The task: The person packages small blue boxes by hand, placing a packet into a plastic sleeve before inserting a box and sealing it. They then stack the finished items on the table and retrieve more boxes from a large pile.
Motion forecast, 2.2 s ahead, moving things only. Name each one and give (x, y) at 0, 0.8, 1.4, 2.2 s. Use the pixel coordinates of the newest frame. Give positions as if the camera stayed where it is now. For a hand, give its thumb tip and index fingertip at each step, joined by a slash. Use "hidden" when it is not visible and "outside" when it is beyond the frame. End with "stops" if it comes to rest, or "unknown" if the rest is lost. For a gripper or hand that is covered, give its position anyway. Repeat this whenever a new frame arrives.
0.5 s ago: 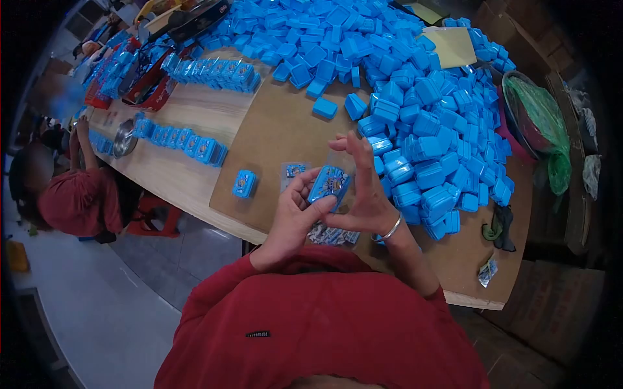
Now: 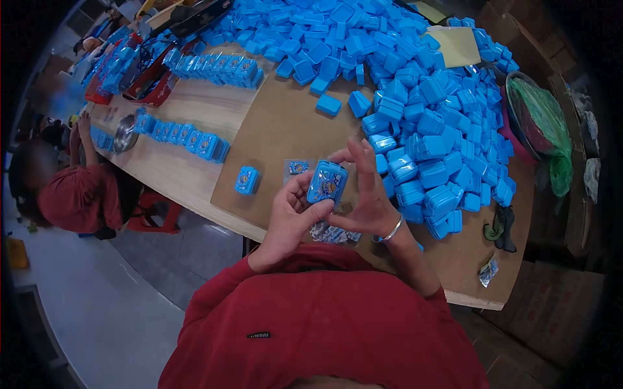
blue box with cartoon sticker: (327, 183) (259, 183) (228, 192) (152, 124)
blue box with cartoon sticker: (247, 180) (237, 181) (199, 187) (145, 117)
left hand: (329, 203)/(320, 174) (250, 195)/(232, 177) (234, 202)/(212, 184) (167, 127)/(153, 114)
right hand: (322, 210)/(349, 141) (262, 199)/(259, 159) (275, 192)/(268, 154) (336, 158)/(333, 139)

